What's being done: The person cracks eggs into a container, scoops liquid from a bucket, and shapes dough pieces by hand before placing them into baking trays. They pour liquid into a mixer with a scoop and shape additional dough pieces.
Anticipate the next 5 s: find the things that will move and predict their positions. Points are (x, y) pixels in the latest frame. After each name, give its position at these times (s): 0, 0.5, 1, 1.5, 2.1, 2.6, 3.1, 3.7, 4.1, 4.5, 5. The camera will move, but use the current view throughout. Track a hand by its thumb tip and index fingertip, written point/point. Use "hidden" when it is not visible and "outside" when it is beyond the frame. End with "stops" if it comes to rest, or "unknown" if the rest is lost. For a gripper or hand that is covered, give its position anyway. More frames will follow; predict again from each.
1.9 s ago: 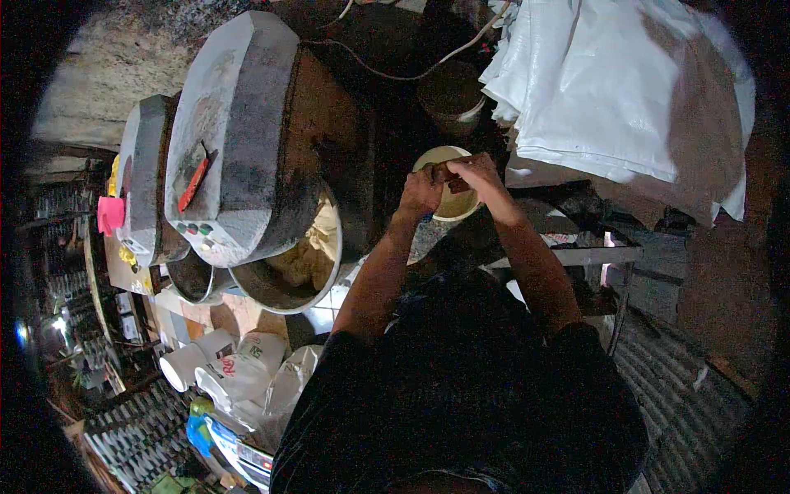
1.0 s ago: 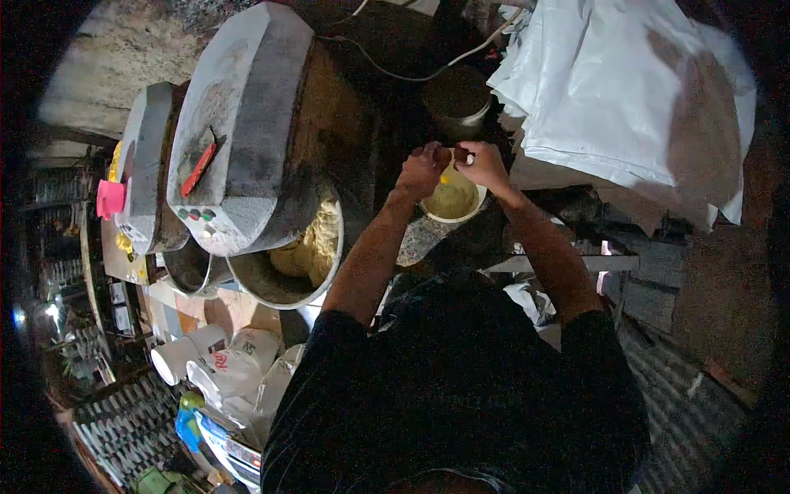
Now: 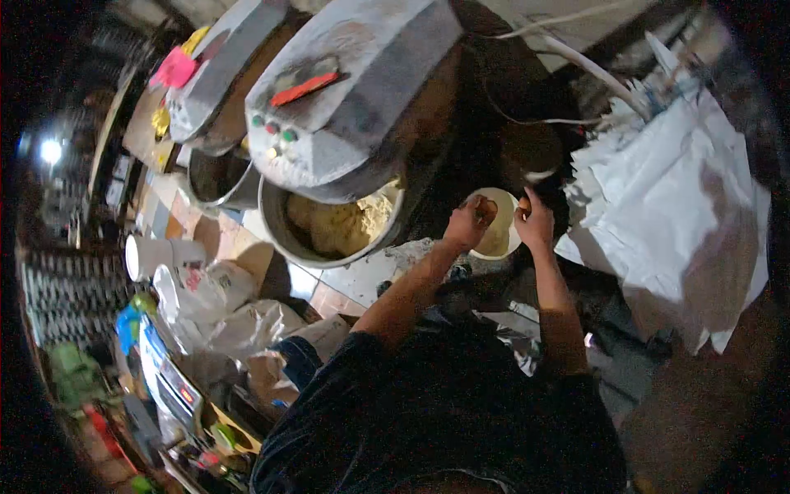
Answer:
brown egg / eggshell: (507, 207) (322, 243) (195, 269) (150, 236) (189, 199) (197, 197) hidden hidden hidden hidden hidden
small white woven sack: hidden (196, 195) (196, 195) (196, 195) (196, 195) (196, 195) (181, 191) (178, 196) (178, 193) (178, 209) (178, 209)
left hand: (487, 212)/(482, 193) (317, 246)/(328, 239) (194, 268)/(201, 260) (148, 239)/(145, 238) (156, 241)/(159, 240) (177, 244)/(180, 244) (187, 199)/(191, 197) (175, 183)/(168, 186) (160, 209)/(159, 209) (155, 255)/(157, 257) (141, 266)/(144, 274)
right hand: (520, 204)/(528, 182) (316, 240)/(319, 227) (194, 269)/(188, 259) (149, 237)/(153, 230) (185, 195)/(189, 198) (195, 189)/(197, 194) (183, 183)/(189, 179) (182, 189)/(181, 188) (182, 187)/(183, 184) (201, 192)/(205, 190) (151, 213)/(154, 212)

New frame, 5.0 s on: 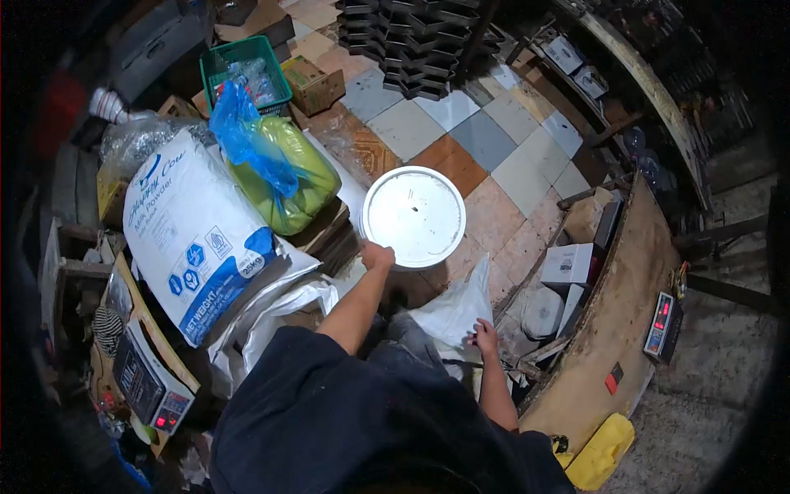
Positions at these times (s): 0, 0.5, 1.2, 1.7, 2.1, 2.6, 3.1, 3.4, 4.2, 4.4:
round white bucket lid: (413, 216) (373, 214) (309, 286) (298, 305) (295, 319) (300, 317) (299, 316) (295, 314) (418, 211) (413, 217)
green plastic scoop: hidden (438, 206) (417, 224) (403, 220) (393, 228) (387, 240) (391, 242) (392, 240) (516, 207) (497, 193)
left hand: (387, 243)/(368, 240) (321, 230)/(327, 236) (291, 342)/(289, 341) (283, 365)/(278, 361) (280, 378)/(276, 374) (278, 374)/(277, 371) (279, 372)/(276, 368) (273, 370)/(269, 365) (399, 246)/(389, 242) (399, 254)/(374, 249)
right hand: (474, 323)/(475, 316) (472, 249)/(473, 244) (428, 225)/(430, 226) (413, 229)/(416, 225) (398, 234)/(404, 234) (392, 244)/(395, 246) (399, 246)/(403, 248) (404, 240)/(408, 248) (517, 226)/(509, 226) (501, 211)/(493, 214)

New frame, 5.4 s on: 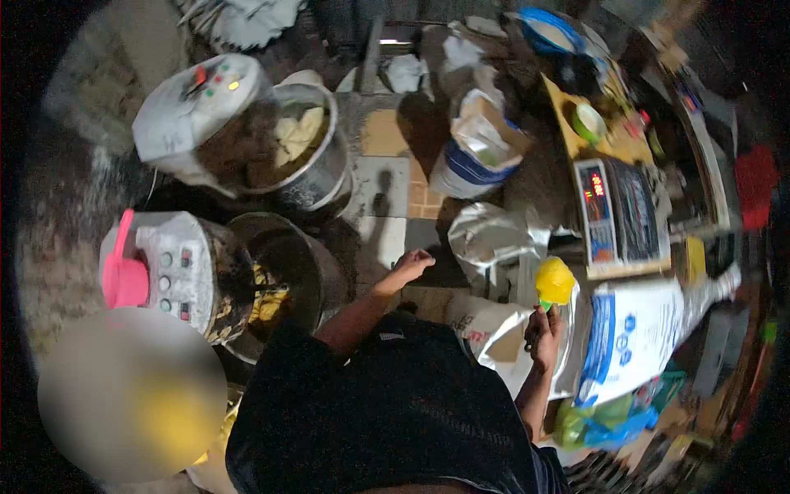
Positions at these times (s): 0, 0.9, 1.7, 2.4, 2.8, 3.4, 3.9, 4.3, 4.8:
green plastic scoop: (553, 284) (410, 35) (290, 73) (293, 81) (313, 61) (259, 82) (229, 294) (352, 467) (386, 475)
left hand: (434, 256)/(430, 258) (350, 227)/(353, 235) (415, 137)/(424, 139) (410, 103)/(419, 106) (434, 110)/(439, 116) (404, 204)/(409, 222) (415, 287)/(422, 294) (466, 390)/(468, 392) (500, 453)/(516, 438)
right hand: (543, 305)/(539, 307) (417, 45)/(417, 50) (300, 70)/(299, 68) (297, 84)/(299, 86) (320, 64)/(321, 65) (276, 89)/(272, 91) (251, 282)/(256, 284) (354, 448)/(350, 449) (385, 469)/(380, 468)

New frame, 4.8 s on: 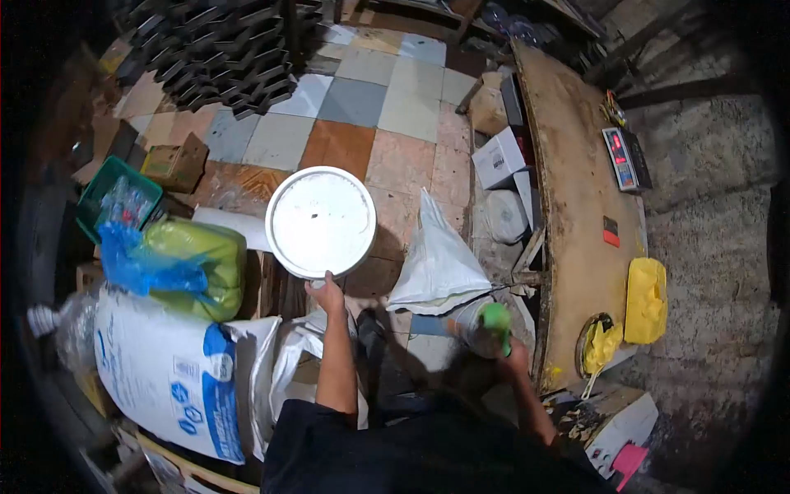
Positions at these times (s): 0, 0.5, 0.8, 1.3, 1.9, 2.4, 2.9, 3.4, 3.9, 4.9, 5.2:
round white bucket lid: (321, 221) (321, 220) (324, 208) (318, 222) (320, 163) hidden hidden hidden hidden hidden hidden
green plastic scoop: (496, 320) (412, 297) (362, 263) hidden hidden hidden hidden hidden hidden hidden hidden
square metal baking tray: hidden hidden hidden (293, 12) (293, 12) (293, 12) (293, 12) (293, 12) (293, 12) (289, 25) (292, 29)
left hand: (328, 269)/(303, 279) (323, 266)/(303, 275) (318, 247)/(292, 249) (319, 276)/(297, 271) (349, 110)/(331, 97) (402, 26)/(390, 24) (359, 38)/(358, 41) (341, 10)/(341, 17) outside (287, 28)/(284, 38) (296, 33)/(294, 38)
right hand: (498, 341)/(501, 338) (431, 311)/(431, 299) (355, 265)/(355, 248) (482, 190)/(479, 190) (557, 109)/(540, 100) (543, 125)/(534, 126) (540, 42)/(539, 46) outside outside outside outside

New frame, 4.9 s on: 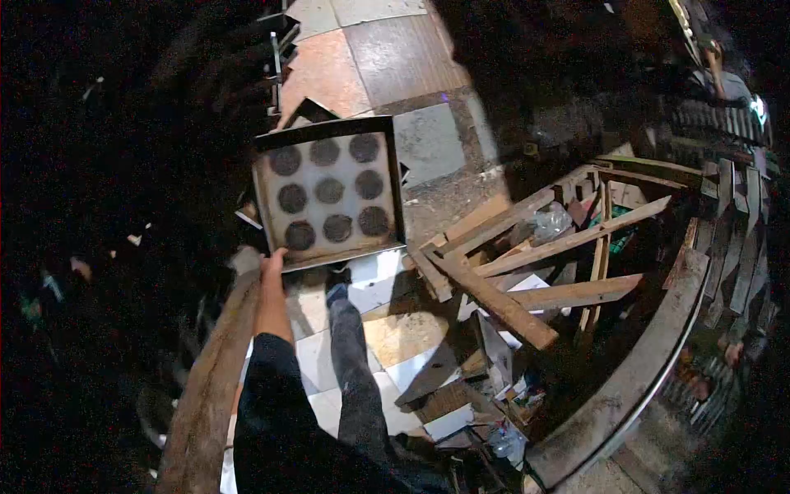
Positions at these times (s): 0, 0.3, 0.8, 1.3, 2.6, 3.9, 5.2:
square metal baking tray: (328, 191) (334, 192) (433, 296) (633, 480) (622, 408) stops
small dough piece: (588, 438) (588, 438) (588, 438) (588, 438) (588, 438) (556, 457) hidden
left hand: (283, 246)/(267, 252) (294, 261)/(288, 258) (347, 456)/(378, 420) outside (587, 465)/(600, 454) outside (554, 465)/(571, 456)
right hand: (543, 468)/(542, 470) (544, 465)/(544, 466) (522, 458)/(519, 456) (514, 458)/(509, 455) (562, 483)/(562, 478) (561, 463)/(566, 457) (562, 460)/(564, 459)

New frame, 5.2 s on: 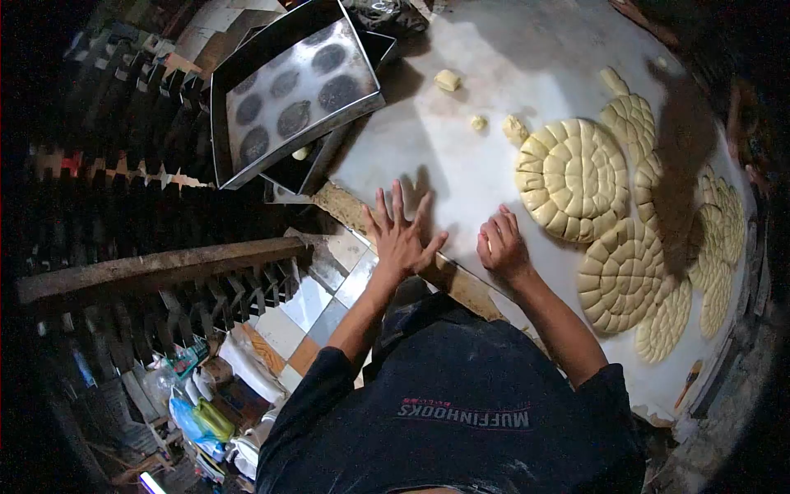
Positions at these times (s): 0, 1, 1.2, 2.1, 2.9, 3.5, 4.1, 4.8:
small dough piece: hidden hidden hidden hidden (486, 233) (426, 214) (347, 151) (322, 85)
left hand: (446, 233)/(429, 191) (411, 193)/(390, 162) (375, 180)/(371, 170) (339, 261)/(336, 253) (466, 244)/(464, 208) (399, 222)/(398, 209) (298, 241)/(298, 230) (297, 243)/(295, 234)
right hand: (484, 232)/(486, 228) (485, 231)/(488, 227) (485, 235)/(487, 228) (465, 234)/(469, 230) (501, 255)/(506, 215) (428, 224)/(424, 197) (342, 147)/(343, 130) (349, 52)/(357, 31)

